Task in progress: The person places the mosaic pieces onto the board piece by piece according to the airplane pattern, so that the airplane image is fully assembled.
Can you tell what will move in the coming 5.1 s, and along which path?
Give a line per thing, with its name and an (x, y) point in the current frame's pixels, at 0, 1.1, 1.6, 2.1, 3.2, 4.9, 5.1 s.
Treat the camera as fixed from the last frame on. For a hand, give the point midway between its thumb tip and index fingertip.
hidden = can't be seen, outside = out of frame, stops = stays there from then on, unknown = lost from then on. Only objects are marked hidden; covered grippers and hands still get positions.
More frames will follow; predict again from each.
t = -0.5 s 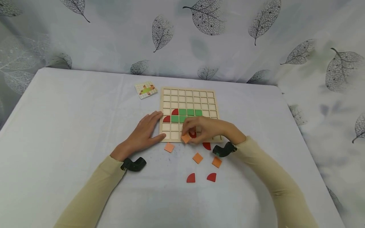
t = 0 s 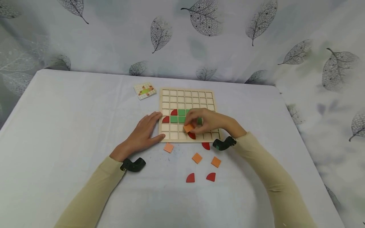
orange square tile: (188, 128) (191, 112) (190, 107) stops
right hand: (190, 130) (194, 113) (192, 108) (191, 106) (192, 104) (195, 136) (195, 141)

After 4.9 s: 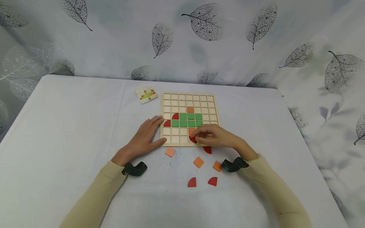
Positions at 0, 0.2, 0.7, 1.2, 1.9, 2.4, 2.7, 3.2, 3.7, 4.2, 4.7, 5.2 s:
red quarter-circle tile: (192, 183) (192, 183) (192, 183) (192, 183) (192, 183) (192, 182) (192, 182) (192, 181) (192, 172) (193, 160) (193, 151) (194, 143)
right hand: (196, 140) (196, 144) (197, 154) (196, 170) (194, 185) (194, 187) (194, 187) (194, 185) (194, 178) (195, 165) (195, 155) (196, 147)

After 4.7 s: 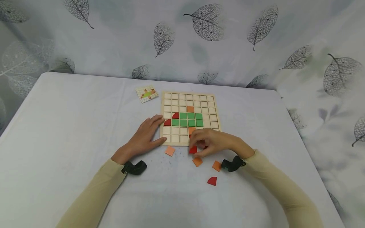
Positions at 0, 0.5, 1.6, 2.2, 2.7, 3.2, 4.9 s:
red quarter-circle tile: (193, 150) (194, 143) (194, 126) (193, 117) (193, 113) (193, 106) (190, 104)
right hand: (195, 154) (196, 147) (196, 128) (195, 119) (194, 114) (193, 107) (193, 104)

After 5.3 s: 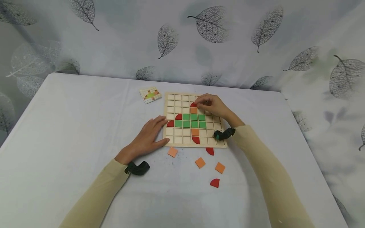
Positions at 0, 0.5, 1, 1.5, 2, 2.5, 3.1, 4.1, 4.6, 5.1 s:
orange square tile: (200, 163) (200, 163) (200, 163) (200, 163) (200, 163) (200, 163) (200, 163) (200, 162) (201, 159) (205, 154)
right hand: (198, 105) (202, 105) (204, 109) (203, 116) (202, 130) (202, 143) (202, 155) (202, 164) (204, 162) (207, 157)

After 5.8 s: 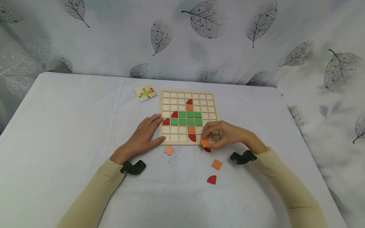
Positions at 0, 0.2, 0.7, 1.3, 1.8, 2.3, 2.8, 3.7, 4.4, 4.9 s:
orange square tile: (205, 143) (206, 141) (208, 134) (209, 124) (208, 118) (206, 115) stops
right hand: (208, 145) (209, 142) (211, 135) (212, 125) (210, 119) (208, 116) (209, 117) (213, 124) (216, 135) (218, 149)

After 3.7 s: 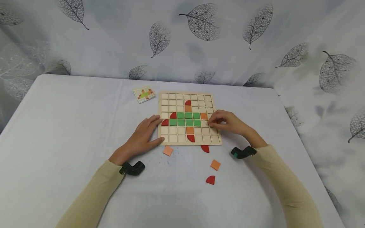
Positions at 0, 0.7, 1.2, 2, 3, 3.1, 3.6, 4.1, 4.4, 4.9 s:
orange square tile: (216, 165) (216, 165) (216, 165) (215, 165) (214, 158) (214, 156) (215, 148) (214, 141) (213, 137) (212, 131)
right hand: (212, 125) (215, 136) (216, 149) (216, 167) (217, 161) (217, 159) (217, 151) (217, 143) (215, 140) (213, 133)

